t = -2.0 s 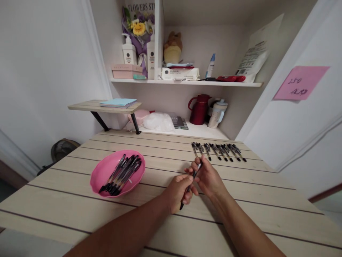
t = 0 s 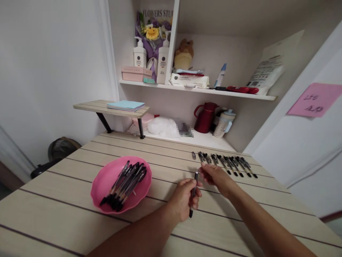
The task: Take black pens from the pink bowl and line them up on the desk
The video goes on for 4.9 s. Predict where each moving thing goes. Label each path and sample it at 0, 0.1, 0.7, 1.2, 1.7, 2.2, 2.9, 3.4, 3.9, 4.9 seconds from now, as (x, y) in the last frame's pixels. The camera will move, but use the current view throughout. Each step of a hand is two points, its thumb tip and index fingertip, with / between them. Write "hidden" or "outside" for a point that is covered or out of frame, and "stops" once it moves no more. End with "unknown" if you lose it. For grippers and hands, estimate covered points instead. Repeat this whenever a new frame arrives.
black gel pen: (193, 194) (194, 194) (195, 197) (195, 198) (195, 198) (195, 199) (196, 201) (195, 198) (195, 197) (188, 162)
small silver pen tip cone: (197, 172) (197, 172) (198, 174) (200, 175) (200, 177) (200, 177) (209, 170) (201, 162) hidden hidden
left hand: (197, 181)/(200, 186) (197, 181)/(200, 185) (199, 183)/(200, 188) (200, 184)/(201, 189) (200, 184)/(200, 189) (201, 185)/(200, 191) (202, 188)/(203, 193) (200, 186)/(202, 192) (200, 188)/(202, 192) (176, 169)/(182, 168)
right hand: (202, 164)/(201, 172) (200, 169)/(200, 178) (201, 171)/(197, 178) (202, 173)/(197, 177) (202, 173)/(197, 178) (202, 175)/(198, 177) (213, 168)/(209, 165) (201, 164)/(200, 166) (195, 162)/(198, 163) (193, 175)/(193, 179)

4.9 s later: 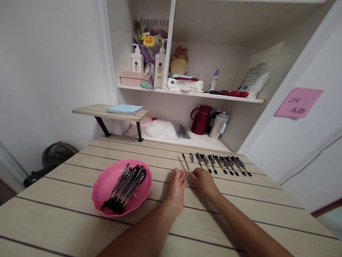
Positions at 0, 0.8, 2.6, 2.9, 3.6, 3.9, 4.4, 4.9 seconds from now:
black gel pen: hidden hidden (208, 200) (207, 196) (197, 206) (191, 198) (187, 189) (187, 189)
clear and black pen cap: hidden hidden (212, 188) (209, 185) (221, 182) (201, 162) (183, 153) (184, 156)
small silver pen tip cone: hidden hidden hidden hidden (204, 184) (193, 174) (188, 168) (187, 167)
left hand: (175, 170)/(181, 169) (184, 172)/(185, 169) unknown
right hand: (192, 176)/(192, 180) (194, 176)/(194, 180) (210, 183)/(207, 191) (211, 180)/(207, 194) (221, 169)/(215, 173) (196, 159)/(196, 163) (183, 157)/(183, 156) (190, 160)/(190, 166)

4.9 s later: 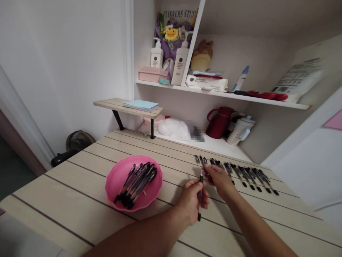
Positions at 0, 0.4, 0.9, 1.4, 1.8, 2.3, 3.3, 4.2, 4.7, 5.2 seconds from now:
black gel pen: (200, 196) (201, 206) (202, 204) (203, 202) (202, 204) (203, 204) (201, 201) (198, 196) stops
small silver pen tip cone: (201, 172) (203, 173) (205, 175) (207, 177) (208, 175) (209, 174) (183, 165) (187, 166) hidden hidden
left hand: (203, 183)/(203, 185) (208, 187)/(204, 190) (208, 186)/(208, 190) (207, 185)/(208, 189) (207, 185)/(207, 189) (207, 186)/(209, 191) (203, 183)/(207, 188) (197, 180)/(202, 184) stops
right hand: (205, 164)/(204, 170) (203, 175)/(206, 184) (207, 178)/(204, 183) (208, 177)/(201, 179) (207, 178)/(203, 184) (214, 173)/(211, 173) (200, 162)/(196, 160) (191, 167)/(190, 170) (200, 165)/(203, 168) (202, 164)/(205, 168)

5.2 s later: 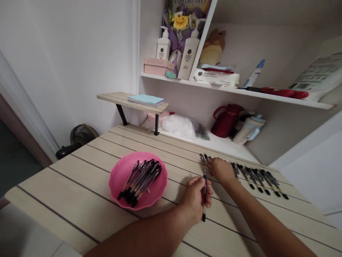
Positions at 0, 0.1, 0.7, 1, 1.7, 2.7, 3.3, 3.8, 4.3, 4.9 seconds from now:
black gel pen: (204, 196) (204, 195) (199, 165) (198, 160) stops
clear and black pen cap: hidden hidden hidden hidden hidden hidden (242, 209) (238, 205) (271, 197) (304, 210)
left hand: (204, 179)/(208, 184) (203, 178)/(207, 182) (190, 169)/(193, 169) (191, 169)/(194, 169) (198, 172)/(197, 170) (138, 169)/(134, 174) (240, 212)/(233, 215) (236, 213)/(234, 217) (236, 215)/(236, 217) (241, 216)/(237, 215)
right hand: (207, 163)/(210, 167) (209, 166)/(212, 172) (203, 177)/(202, 182) (204, 169)/(202, 171) (210, 183)/(206, 188) (208, 201)/(204, 204) (232, 194)/(221, 197) (235, 189)/(224, 189) (256, 192)/(252, 193) (307, 216)/(303, 215)

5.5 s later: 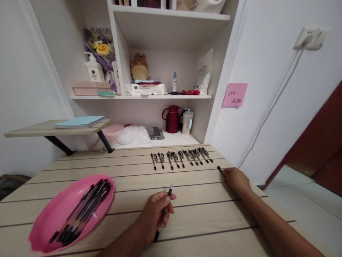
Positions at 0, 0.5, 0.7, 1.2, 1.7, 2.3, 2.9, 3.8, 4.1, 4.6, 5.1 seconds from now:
black gel pen: (164, 212) (163, 213) (164, 213) (164, 213) (165, 213) (166, 212) (164, 219) stops
clear and black pen cap: (220, 170) (225, 173) (226, 173) (227, 172) (227, 172) (227, 174) stops
right hand: (224, 172)/(224, 175) (229, 176)/(231, 181) (229, 175)/(231, 180) (231, 174)/(232, 176) (232, 177)/(232, 178) (216, 175)/(217, 180) (169, 185)/(170, 195) (169, 188)/(168, 192) (169, 188)/(169, 193) (171, 186)/(168, 190) (172, 186)/(169, 191)

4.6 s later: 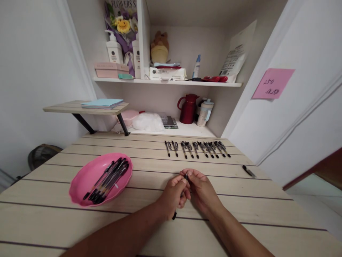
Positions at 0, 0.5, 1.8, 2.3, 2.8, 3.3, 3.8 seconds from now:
black gel pen: (179, 198) (179, 198) (180, 194) (180, 193) (180, 193) (180, 193) (181, 190)
left hand: (188, 179)/(187, 186) (188, 179)/(188, 187) (186, 179)/(188, 185) (185, 178)/(188, 185) (186, 178)/(188, 185) (186, 178)/(188, 185) (180, 172)/(182, 175)

